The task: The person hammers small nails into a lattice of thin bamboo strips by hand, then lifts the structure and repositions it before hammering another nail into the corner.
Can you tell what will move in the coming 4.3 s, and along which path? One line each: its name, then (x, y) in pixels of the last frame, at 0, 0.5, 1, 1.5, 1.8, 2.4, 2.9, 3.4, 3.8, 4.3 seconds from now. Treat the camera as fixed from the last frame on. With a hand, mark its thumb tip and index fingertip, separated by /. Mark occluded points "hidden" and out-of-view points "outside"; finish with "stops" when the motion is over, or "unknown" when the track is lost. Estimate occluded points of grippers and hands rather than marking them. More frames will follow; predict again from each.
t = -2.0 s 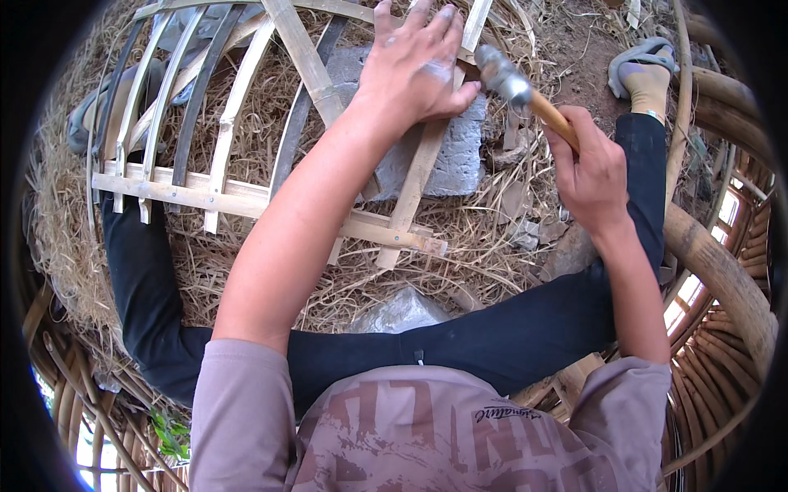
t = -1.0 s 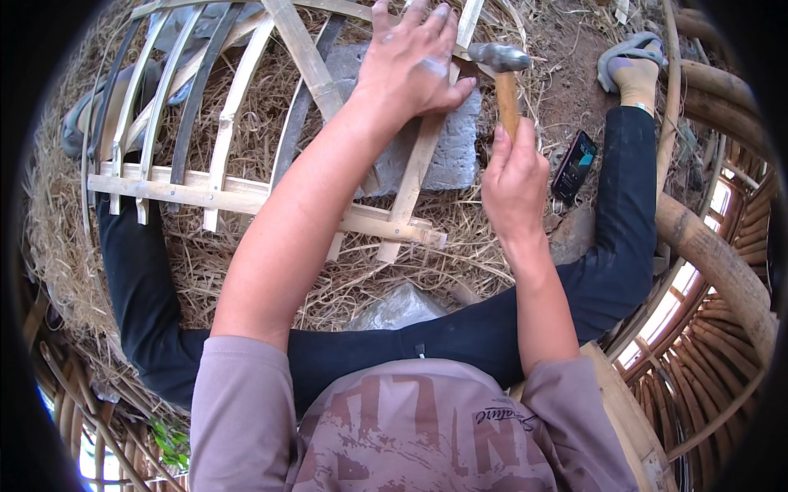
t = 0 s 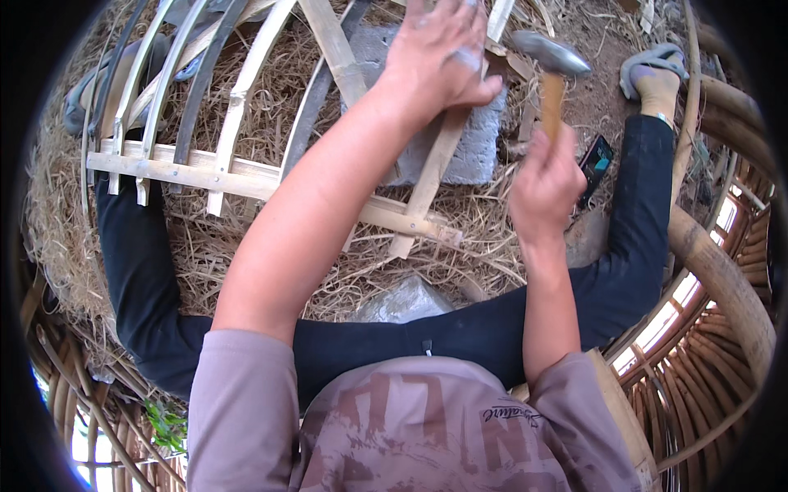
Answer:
ball-peen hammer with wooden handle: (552, 98) (580, 109) (570, 104) (557, 105) (537, 108) (560, 108) (552, 107) (553, 109) (542, 112) (550, 115)
bamboo strip lattice: (291, 86) (299, 83) (311, 73) (307, 73) (302, 73) (305, 74) (306, 76) stops
left hand: (501, 72)/(483, 1) (514, 61)/(519, 17) (493, 48)/(501, 39) (492, 47)/(496, 37) (492, 46)/(498, 33) (511, 51)/(505, 33) (498, 49)/(486, 34) (496, 44)/(482, 34) (495, 45)/(480, 37) (507, 82)/outside
right hand: (536, 131)/(541, 135) (560, 130)/(554, 137) (554, 128)/(546, 130) (542, 130)/(541, 125) (525, 134)/(531, 123) (545, 132)/(543, 128) (536, 135)/(534, 132) (537, 138)/(532, 134) (533, 138)/(544, 126) (535, 140)/(542, 128)

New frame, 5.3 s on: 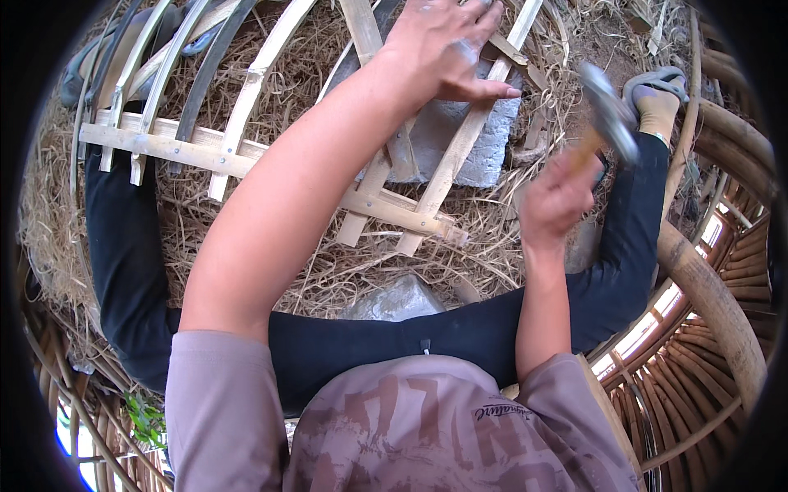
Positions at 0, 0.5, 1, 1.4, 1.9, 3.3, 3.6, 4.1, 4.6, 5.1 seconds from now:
ball-peen hammer with wooden handle: (589, 143) (578, 167) (576, 143) (565, 127) (567, 116) (595, 158) (562, 119) (566, 107) (645, 215) (555, 130)
bamboo strip lattice: (308, 71) (308, 74) (310, 76) (307, 79) (310, 74) (308, 81) (309, 79) (301, 81) (301, 87) (304, 88)
left hand: (515, 86)/outside (510, 84)/outside (510, 87)/(487, 2) (510, 82)/(488, 0) (513, 84)/outside (506, 85)/(484, 4) (512, 79)/outside (504, 80)/(478, 5) (510, 82)/(484, 5) (502, 86)/(477, 14)
right hand: (559, 146)/(564, 143) (545, 154)/(556, 145) (548, 144)/(554, 143) (540, 139)/(546, 135) (551, 139)/(557, 138) (540, 137)/(546, 143) (547, 136)/(552, 146) (565, 137)/(560, 148) (614, 187)/(596, 182) (553, 157)/(554, 162)

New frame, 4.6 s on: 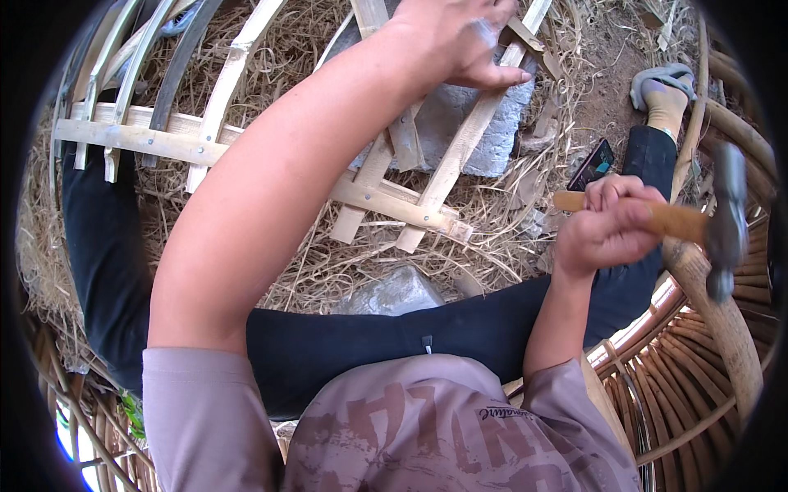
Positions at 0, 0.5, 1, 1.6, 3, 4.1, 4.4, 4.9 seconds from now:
ball-peen hammer with wooden handle: (665, 220) (575, 122) (568, 107) (625, 182) (632, 222) (615, 178) (554, 95) (607, 169)
left hand: (529, 67)/outside (520, 71)/outside (526, 65)/outside (520, 68)/outside (525, 69)/outside stops
right hand: (637, 188)/(617, 180) (573, 150)/(571, 155) (563, 135)/(565, 140) (571, 139)/(571, 142) (603, 196)/(605, 185) (582, 153)/(572, 163) (548, 126)/(549, 140) (583, 176)/(577, 172)

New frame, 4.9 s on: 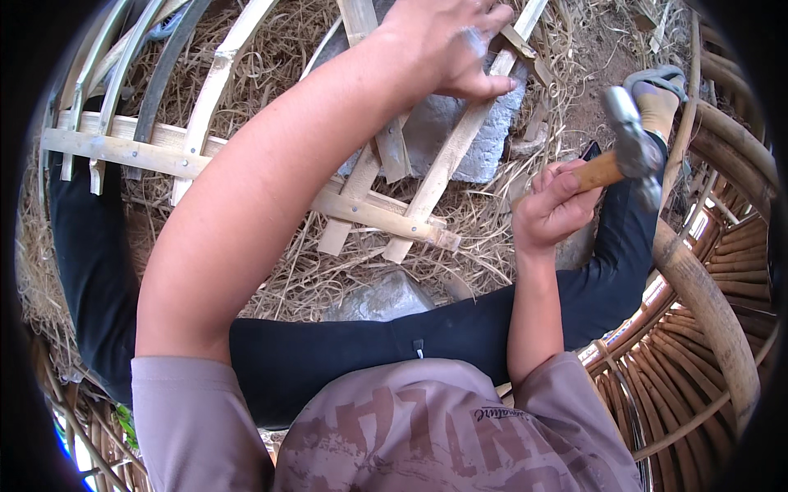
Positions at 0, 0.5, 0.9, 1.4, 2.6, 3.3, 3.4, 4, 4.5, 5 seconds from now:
ball-peen hammer with wooden handle: (598, 172) (559, 104) (546, 105) (596, 136) (563, 86) (623, 125) (572, 98) (586, 100) (633, 129) (599, 110)
right hand: (575, 179)/(568, 174) (539, 129)/(536, 129) (539, 127)/(536, 135) (572, 137)/(560, 144) (553, 119)/(549, 128) (580, 132)/(564, 140) (566, 129)/(558, 133) (583, 124)/(574, 132) (593, 122)/(574, 131) (564, 120)/(556, 136)

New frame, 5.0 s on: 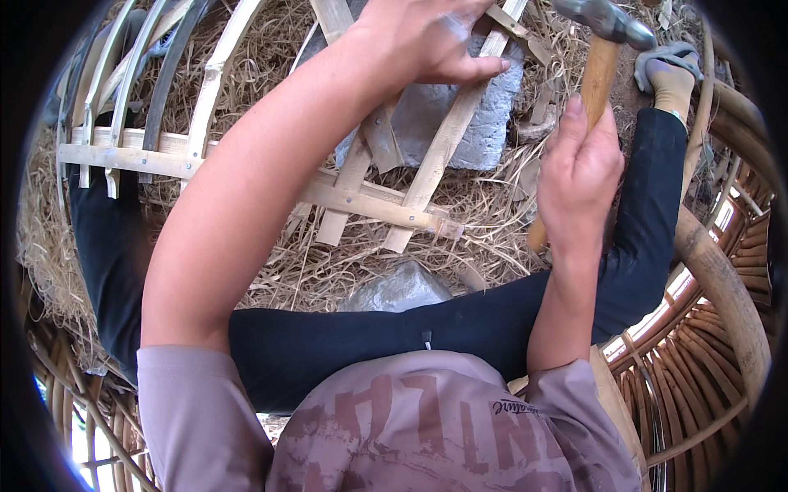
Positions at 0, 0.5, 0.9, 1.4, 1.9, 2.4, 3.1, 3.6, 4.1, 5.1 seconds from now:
ball-peen hammer with wooden handle: (597, 84) (602, 85) (681, 152) (683, 244) (703, 290) (720, 325) (691, 218) (630, 139) (638, 132) (750, 258)
bamboo strip lattice: (276, 74) (275, 76) (279, 55) (308, 1) hidden hidden outside (282, 122) (293, 115) hidden
left hand: (501, 55)/outside (504, 54)/outside (519, 43)/outside outside unknown
right hand: (559, 97)/(555, 116) (549, 93)/(546, 109) (669, 173)/(639, 184) (672, 264)/(649, 258) (685, 317)/(670, 297) (700, 358)/(682, 336) (722, 223)/(665, 186) (589, 123)/(606, 133) (595, 121)/(609, 116) (759, 268)/(755, 228)

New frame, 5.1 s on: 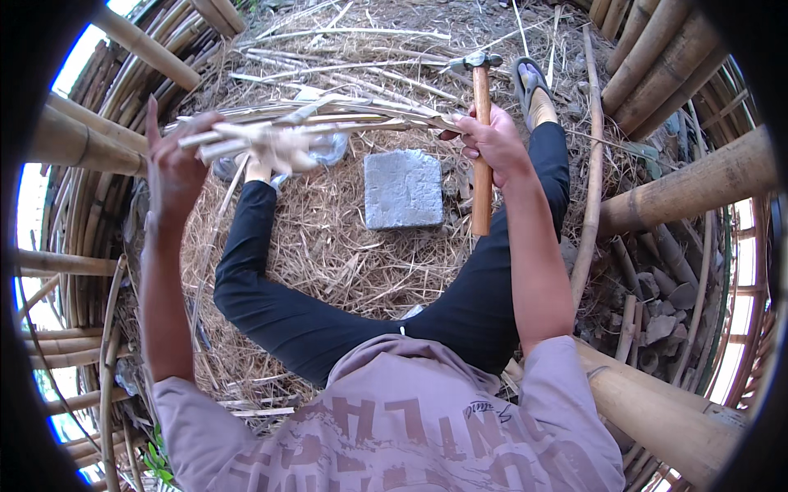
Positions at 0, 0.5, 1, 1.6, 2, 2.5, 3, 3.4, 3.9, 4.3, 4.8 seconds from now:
ball-peen hammer with wooden handle: (481, 121) (506, 150) (509, 170) (512, 192) (479, 196) (467, 185) (475, 183) (483, 199) (504, 192) (496, 187) (491, 183)
bamboo strip lattice: (314, 123) (317, 136) (375, 147) (390, 163) (382, 178) (377, 178) (375, 177) (372, 185) (381, 180) (369, 184) (365, 180)
left hand: (219, 134)/(222, 118) (186, 14)/outside (400, 15)/outside (425, 61)/(418, 48) (405, 88)/(404, 79) (394, 98)/(393, 88) (455, 139)/(447, 112) (451, 144)/(447, 120) (385, 130)/(364, 125) (360, 151)/(346, 153) (354, 150)/(344, 146)
right hand: (450, 118)/(464, 115) (483, 145)/(485, 148) (487, 174)/(501, 172) (490, 179)/(501, 185) (458, 185)/(464, 191) (447, 177)/(458, 182) (468, 174)/(469, 182) (479, 193)/(481, 203) (497, 185)/(494, 194) (490, 180)/(484, 188) (486, 178)/(480, 185)

